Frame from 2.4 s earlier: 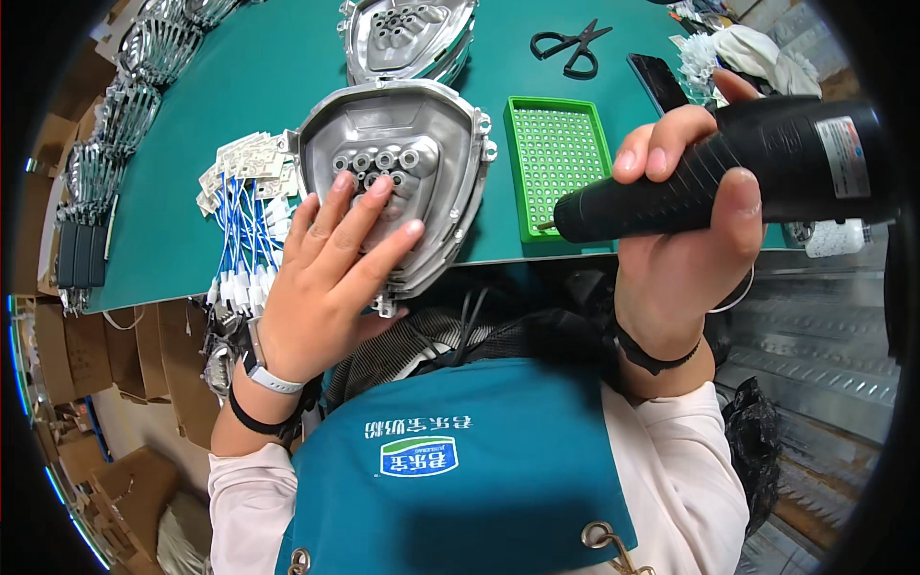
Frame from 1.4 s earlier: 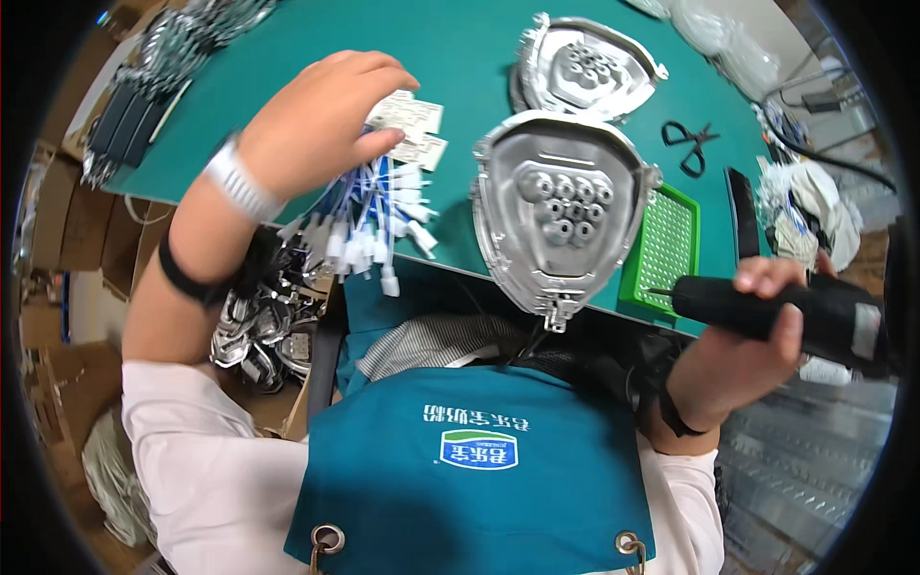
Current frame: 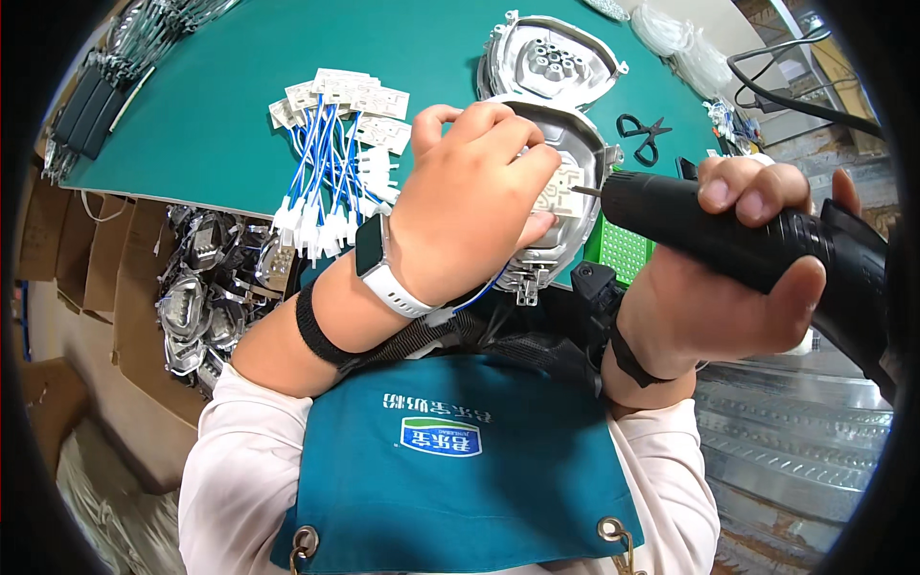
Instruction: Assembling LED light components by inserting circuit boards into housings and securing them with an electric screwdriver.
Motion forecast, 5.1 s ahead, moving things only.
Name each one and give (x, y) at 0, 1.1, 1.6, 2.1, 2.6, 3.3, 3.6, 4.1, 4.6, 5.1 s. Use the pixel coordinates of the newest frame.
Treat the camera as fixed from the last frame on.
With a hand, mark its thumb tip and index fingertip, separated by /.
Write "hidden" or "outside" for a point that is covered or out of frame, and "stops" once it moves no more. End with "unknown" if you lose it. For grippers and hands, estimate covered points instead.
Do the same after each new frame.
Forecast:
black electric screwdriver: (755, 244) (718, 167) (750, 287) (737, 250) (767, 314) (710, 227) (704, 216) (683, 151) (781, 270) (743, 257)
silver reflector housing: (546, 194) (546, 194) (546, 194) (546, 194) (546, 194) (546, 194) (546, 194) (546, 194) (540, 195) (158, 144)
white LED circuit board with wires: (555, 191) (550, 189) (541, 187) (537, 189) (554, 196) (555, 196) (556, 194) (554, 194) (541, 187) (154, 154)
left hand: (537, 217)/(556, 166) (531, 210)/(544, 165) (519, 210)/(538, 162) (524, 213)/(539, 166) (527, 224)/(548, 160) (535, 224)/(543, 174) (531, 228)/(543, 174) (530, 220)/(542, 172) (537, 207)/(539, 160) (110, 209)/(131, 164)
right hand: (821, 330)/(842, 168) (753, 194)/(719, 58) (772, 295)/(776, 230) (742, 290)/(733, 192) (816, 350)/(821, 283) (819, 306)/(806, 154) (809, 287)/(798, 144) (743, 200)/(693, 32) (803, 266)/(807, 214) (727, 249)/(746, 200)

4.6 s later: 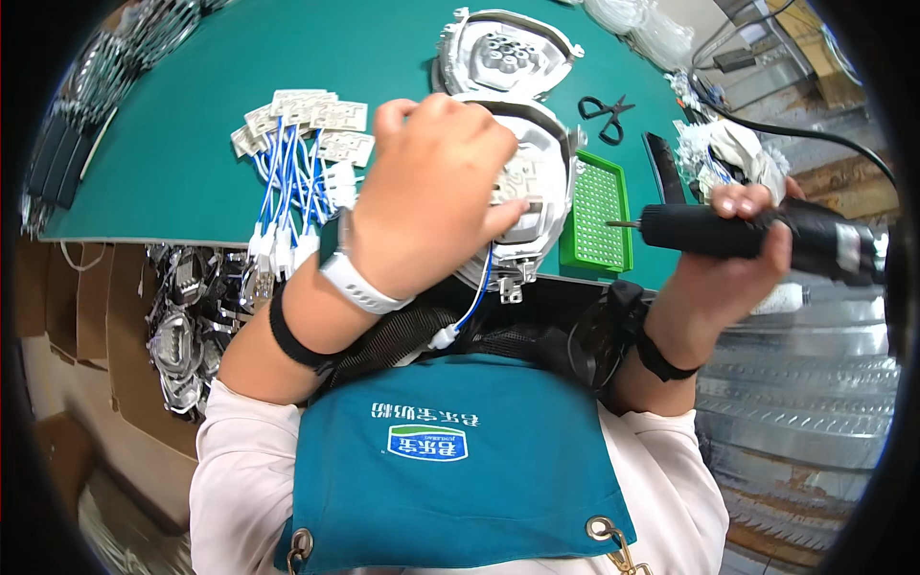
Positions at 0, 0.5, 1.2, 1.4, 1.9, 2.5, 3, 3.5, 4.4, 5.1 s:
black electric screwdriver: (762, 236) (722, 227) (715, 189) (719, 189) (713, 186) (708, 201) (741, 248) (694, 198) (669, 172) (738, 247)
silver reflector housing: (510, 190) (129, 183) hidden hidden hidden hidden hidden hidden hidden hidden
white LED circuit board with wires: (510, 181) (128, 192) hidden hidden hidden hidden hidden hidden hidden hidden
white LED circuit board with wires: (338, 115) (338, 115) (338, 115) (338, 115) (343, 109) (340, 98) (509, 188) (508, 198) stops
left hand: (509, 202)/(505, 155) (90, 254)/(105, 207) (87, 269)/(83, 254) (146, 169)/(151, 141) (312, 135)/(332, 96) (321, 111)/(333, 81) (486, 227)/(492, 158) (495, 226)/(500, 180) stops
right hand: (784, 230)/(783, 178) (704, 222)/(719, 170) (681, 187)/(688, 139) (700, 195)/(690, 133) (687, 177)/(687, 138) (691, 186)/(720, 150) (795, 259)/(782, 190) (798, 261)/(760, 101) (778, 219)/(720, 79) (800, 279)/(786, 200)

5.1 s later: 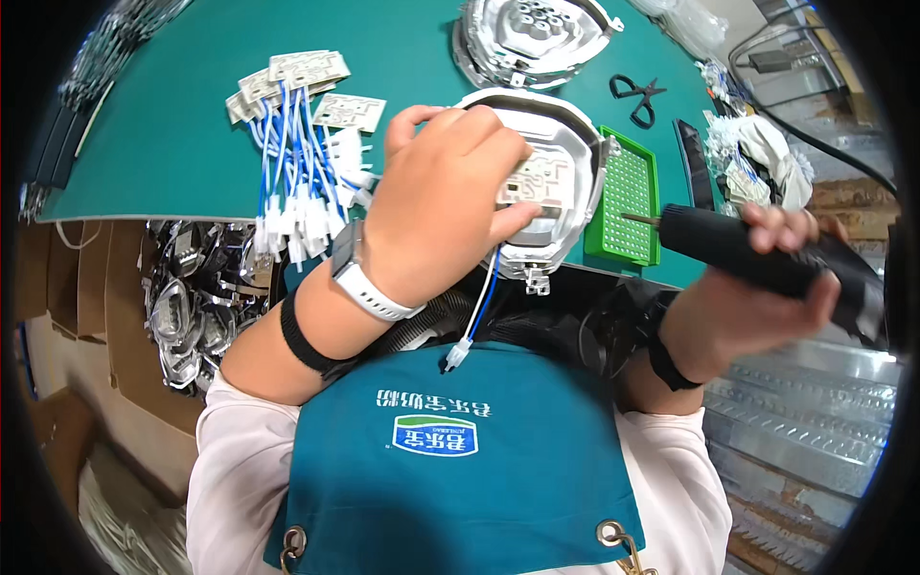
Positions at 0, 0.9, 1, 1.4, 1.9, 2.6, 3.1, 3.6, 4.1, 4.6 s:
black electric screwdriver: (776, 259) (754, 232) (772, 263) (729, 225) (700, 189) (812, 273) (759, 210) (754, 200) (743, 169) (770, 235)
silver reflector housing: (529, 184) (529, 184) (529, 184) (529, 184) (529, 184) (551, 189) (256, 114) (107, 336) hidden hidden
white LED circuit board with wires: (530, 180) (539, 179) (544, 180) (552, 187) (552, 185) (549, 185) (466, 84) hidden hidden hidden
left hand: (517, 207)/(521, 160) (511, 208)/(520, 157) (517, 209)/(527, 160) (529, 215)/(534, 166) (534, 220)/(537, 169) (538, 201)/(543, 157) (167, 166)/(227, 86) (86, 332)/(94, 324) (126, 153)/(134, 128) (318, 75)/(311, 52)
right hand: (835, 306)/(829, 217) (774, 222)/(777, 175) (826, 285)/(817, 222) (851, 350)/(845, 181) (840, 317)/(807, 105) (871, 350)/(885, 244) (757, 199)/(761, 149) (766, 211)/(753, 135) (739, 152)/(748, 135) (777, 229)/(802, 182)

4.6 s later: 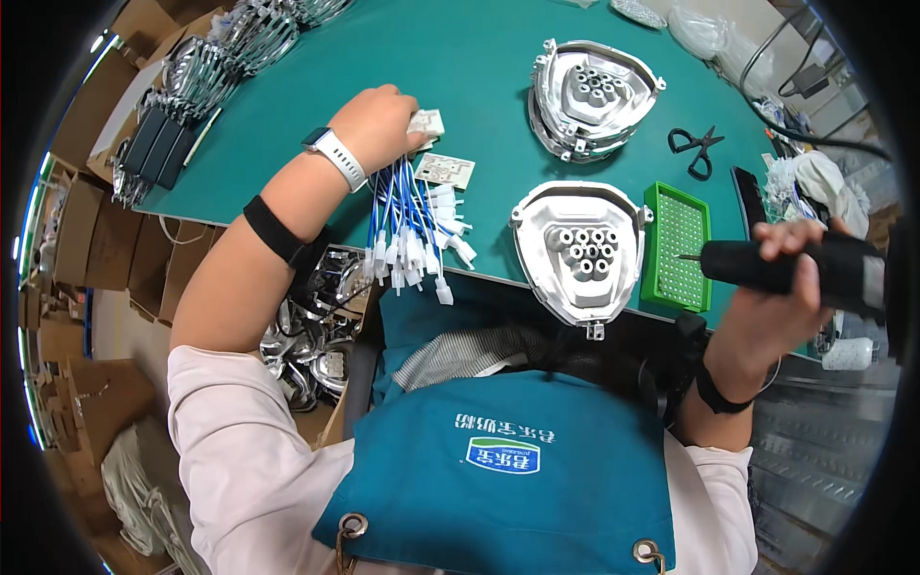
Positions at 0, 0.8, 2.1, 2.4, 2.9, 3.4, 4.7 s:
black electric screwdriver: (798, 270) (788, 295) (715, 169) (787, 274) (780, 239) (771, 218) (694, 175)
white LED circuit board with wires: (421, 125) (583, 252) (594, 255) (598, 256) (591, 252) stops
left hand: (415, 134)/(408, 113) (580, 279)/(588, 231) (584, 277)/(591, 241) (590, 277)/(594, 242) (581, 276)/(589, 237) (580, 276)/(590, 235) (572, 272)/(577, 237)
right hand: (802, 263)/(828, 211) (846, 362)/(863, 245) (708, 176)/(683, 80) (856, 314)/(855, 192) (780, 221)/(793, 181) (764, 218)/(766, 153) (701, 180)/(680, 88)

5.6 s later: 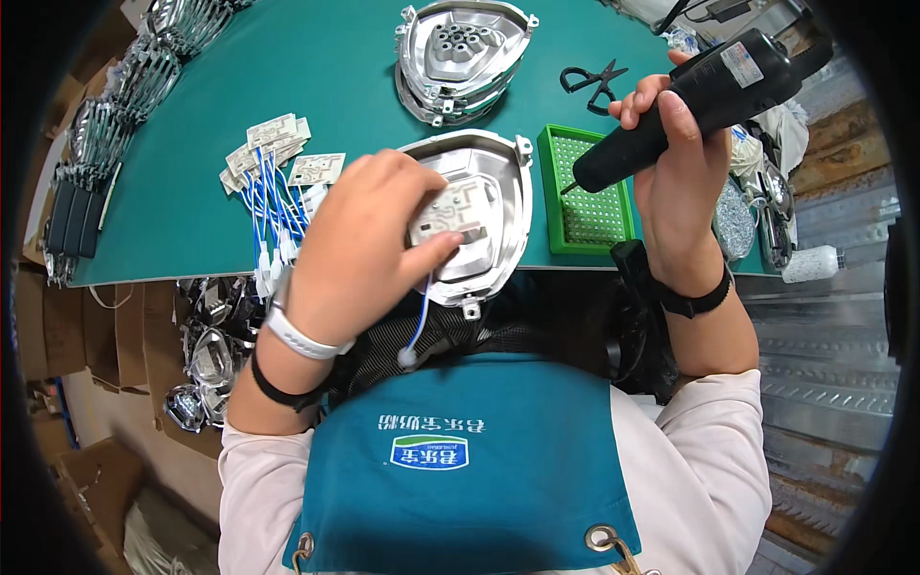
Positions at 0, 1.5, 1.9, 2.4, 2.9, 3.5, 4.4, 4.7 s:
black electric screwdriver: (687, 112) (677, 103) (688, 135) (685, 132) (684, 116) (688, 110) (682, 136) (663, 138)
silver reflector housing: (460, 218) (447, 213) (442, 220) (437, 227) (461, 235) (449, 239) (111, 338) (196, 367)
white LED circuit board with wires: (451, 213) (450, 213) (446, 210) (442, 227) (458, 234) (441, 234) (111, 338) (194, 369)
left hand: (440, 235)/(434, 185) (388, 166)/(383, 155) (399, 161)/(400, 155) (402, 166)/(395, 155) (500, 171)/(497, 141) (532, 195)/(505, 177) (99, 313)/(105, 320) (171, 398)/(169, 387)
right hand: (666, 92)/(668, 53) (623, 116)/(642, 60) (626, 135)/(669, 89) (621, 134)/(666, 106) (617, 132)/(652, 80) (614, 128)/(660, 83) (635, 133)/(671, 83) (644, 119)/(666, 73)

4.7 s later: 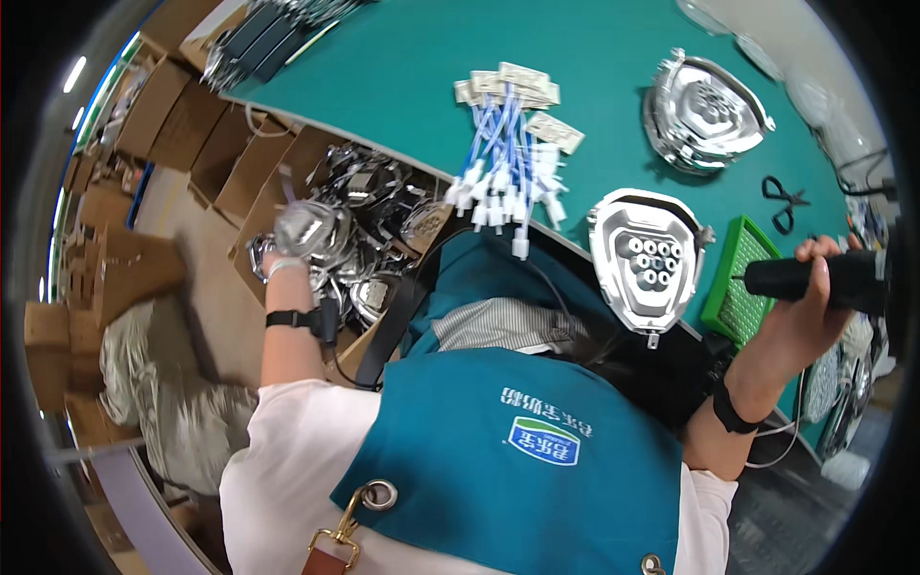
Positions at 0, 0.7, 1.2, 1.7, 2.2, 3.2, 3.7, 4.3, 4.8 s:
black electric screwdriver: (819, 279) (857, 380) (840, 405) (838, 417) (796, 300) (775, 267) (779, 223) (837, 302) (836, 290)
white LED circuit board with wires: (555, 132) (564, 139) (568, 134) (611, 188) (660, 266) (667, 270) (667, 273) (658, 267) (658, 268)
left hand: (267, 239)/(272, 230) (560, 146)/(557, 119) (556, 143)/(561, 115) (622, 76)/(590, 9) (649, 283)/(657, 247) (650, 287)/(664, 248) (654, 286)/(662, 250) (648, 286)/(655, 252) (645, 289)/(655, 255)

